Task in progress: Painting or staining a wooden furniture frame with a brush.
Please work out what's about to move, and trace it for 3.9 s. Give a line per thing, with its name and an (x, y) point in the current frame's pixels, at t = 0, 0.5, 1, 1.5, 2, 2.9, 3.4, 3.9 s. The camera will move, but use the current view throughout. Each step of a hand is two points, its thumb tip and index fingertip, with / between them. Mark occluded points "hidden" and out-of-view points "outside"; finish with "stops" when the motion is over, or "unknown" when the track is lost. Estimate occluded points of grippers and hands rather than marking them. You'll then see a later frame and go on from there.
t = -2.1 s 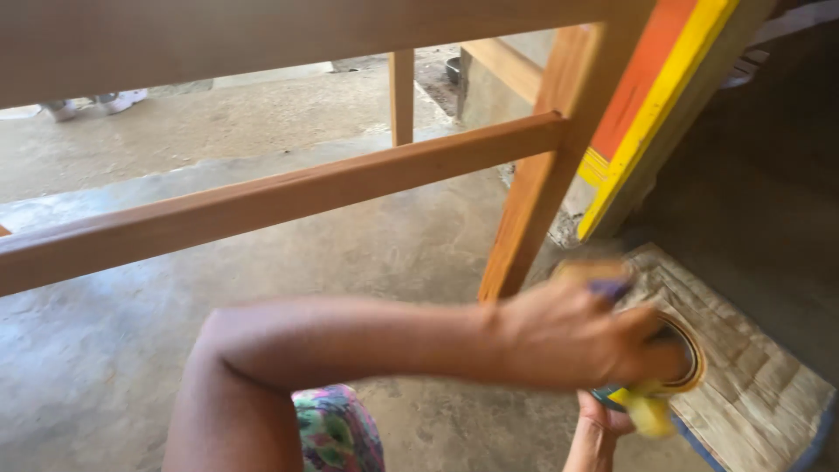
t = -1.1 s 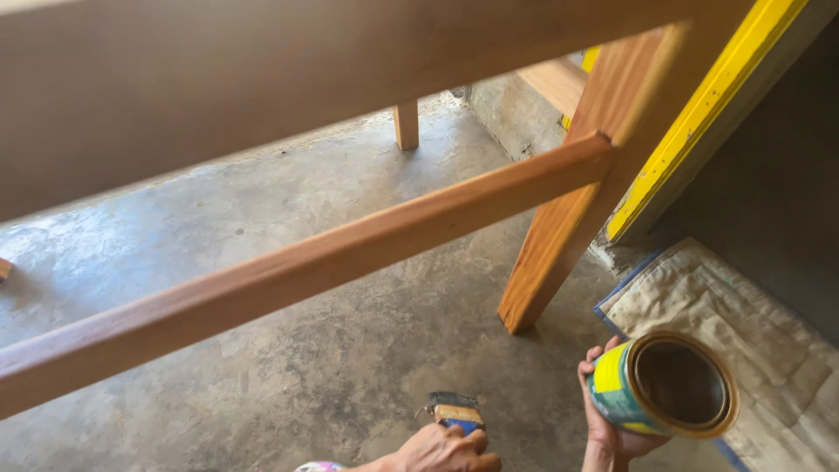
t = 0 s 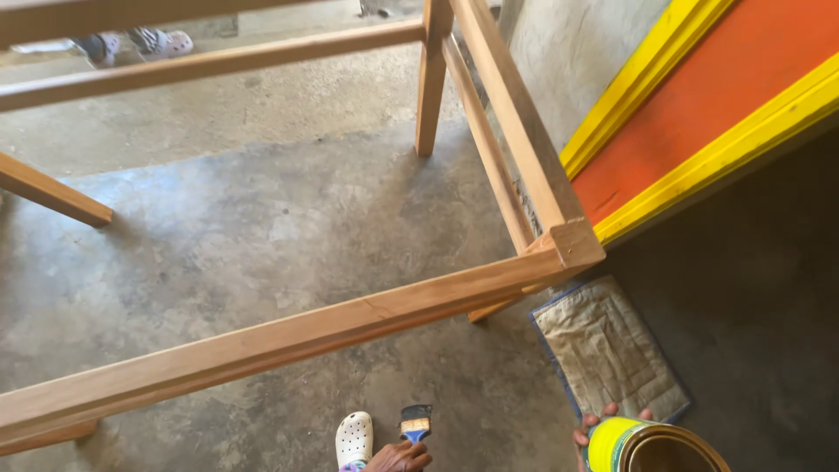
paintbrush with blue and yellow handle: (416, 431) (303, 438) (251, 469) (252, 460) (253, 438) (532, 208) (553, 235) (528, 203)
open yellow and green can of wood stain: (652, 451) (667, 426) (649, 394) (733, 421) outside outside outside outside
left hand: (424, 465)/(423, 461) (318, 463)/(326, 446) (297, 445)/(269, 455) (315, 429)/(302, 438) (321, 408)/(322, 412) (585, 218)/(577, 226) (595, 256)/(586, 259) (565, 228)/(555, 233)
right hand: (650, 423)/(635, 400) (674, 402)/(664, 392) (648, 381)/(649, 371) (725, 418)/(721, 400) outside/(829, 433) outside outside outside

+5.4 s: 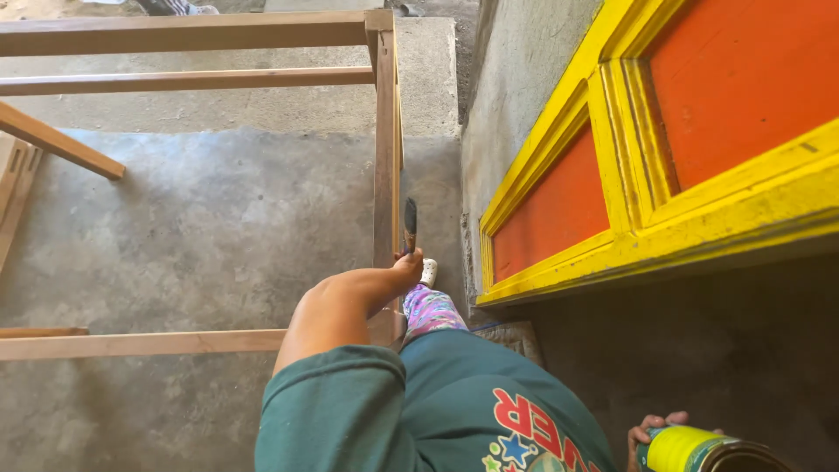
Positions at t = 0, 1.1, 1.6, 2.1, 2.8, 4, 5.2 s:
paintbrush with blue and yellow handle: (410, 239) (388, 230) (361, 222) (326, 239) (319, 209) (308, 191) (221, 144)
open yellow and green can of wood stain: (708, 455) hidden hidden (545, 349) (514, 294) (499, 218) (486, 188)
wooden table frame: (197, 197) (219, 167) (198, 152) (178, 168) (81, 164) stops
left hand: (399, 289)/(398, 282) (392, 269)/(396, 261) (365, 267)/(367, 260) (335, 268)/(336, 263) (335, 237)/(329, 234) (355, 187)/(350, 190) (270, 134)/(270, 139)

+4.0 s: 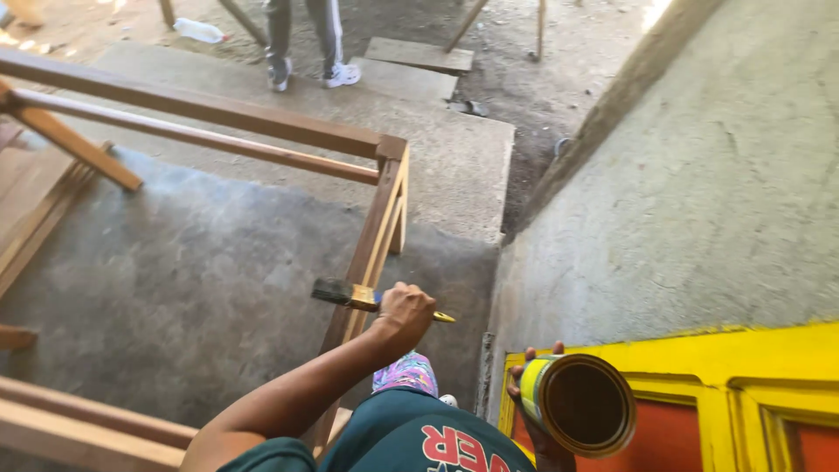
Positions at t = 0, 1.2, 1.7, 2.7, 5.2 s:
paintbrush with blue and yellow handle: (374, 300) (307, 245) (252, 294) (360, 395) hidden
open yellow and green can of wood stain: (577, 401) (569, 363) (543, 264) (448, 132) (415, 139)
left hand: (422, 308)/(416, 308) (356, 244)/(354, 246) (301, 268)/(300, 273) (374, 343)/(375, 346) unknown
right hand: (583, 377)/(563, 345) (580, 343)/(560, 312) (547, 243)/(517, 223) (427, 120)/(393, 127) (395, 120)/(365, 148)

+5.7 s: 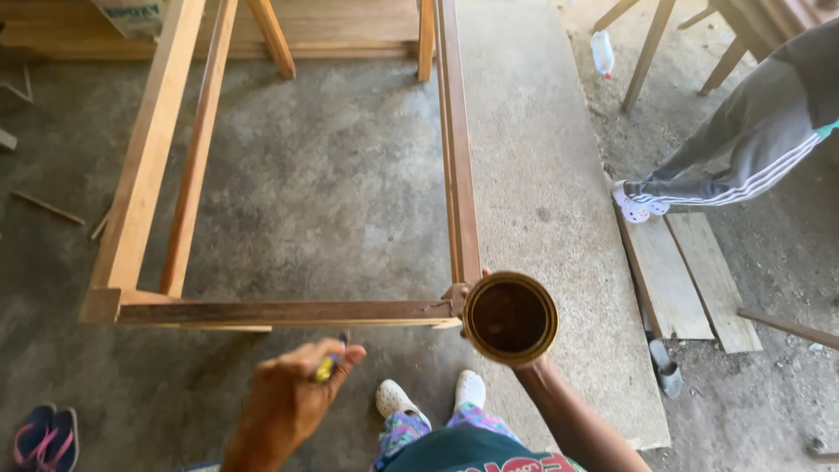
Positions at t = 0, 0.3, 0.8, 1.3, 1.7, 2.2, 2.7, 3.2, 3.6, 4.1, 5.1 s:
paintbrush with blue and yellow handle: (330, 362) (399, 330) (483, 289) (492, 298) (488, 305) (469, 308) (463, 314) (431, 336) (386, 357) (436, 366) (478, 359)
open yellow and green can of wood stain: (509, 317) (509, 296) (500, 304) (499, 318) (502, 312) (485, 302) (483, 298) (473, 302) (455, 325) (498, 349) (507, 357)
left hand: (359, 360)/(334, 362) (394, 311)/(391, 308) (509, 266)/(484, 286) (511, 280)/(492, 293) (505, 285)/(486, 300) (486, 288)/(467, 303) (471, 296)/(453, 318) (434, 332)/(421, 345) (388, 353)/(374, 367) (435, 359)/(427, 367) (475, 373)/(469, 368)
right hand: (521, 297)/(487, 276) (521, 269)/(488, 260) (496, 272)/(469, 268) (510, 283)/(481, 281) (505, 283)/(472, 274) (494, 281)/(471, 276) (494, 278)/(472, 272) (493, 285)/(464, 278) (475, 312)/(440, 299) (494, 335)/(473, 316) (505, 337)/(496, 323)

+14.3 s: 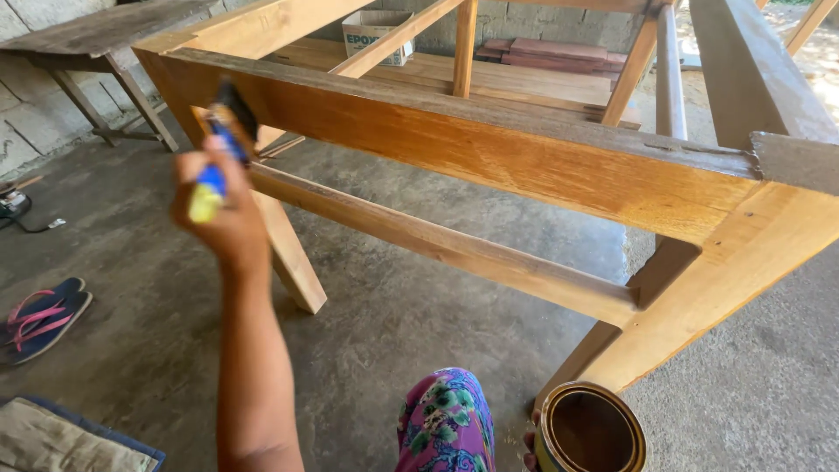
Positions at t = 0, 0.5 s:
paintbrush with blue and yellow handle: (223, 147) (699, 333)
left hand: (218, 148)/(224, 167) (683, 364)/(655, 360)

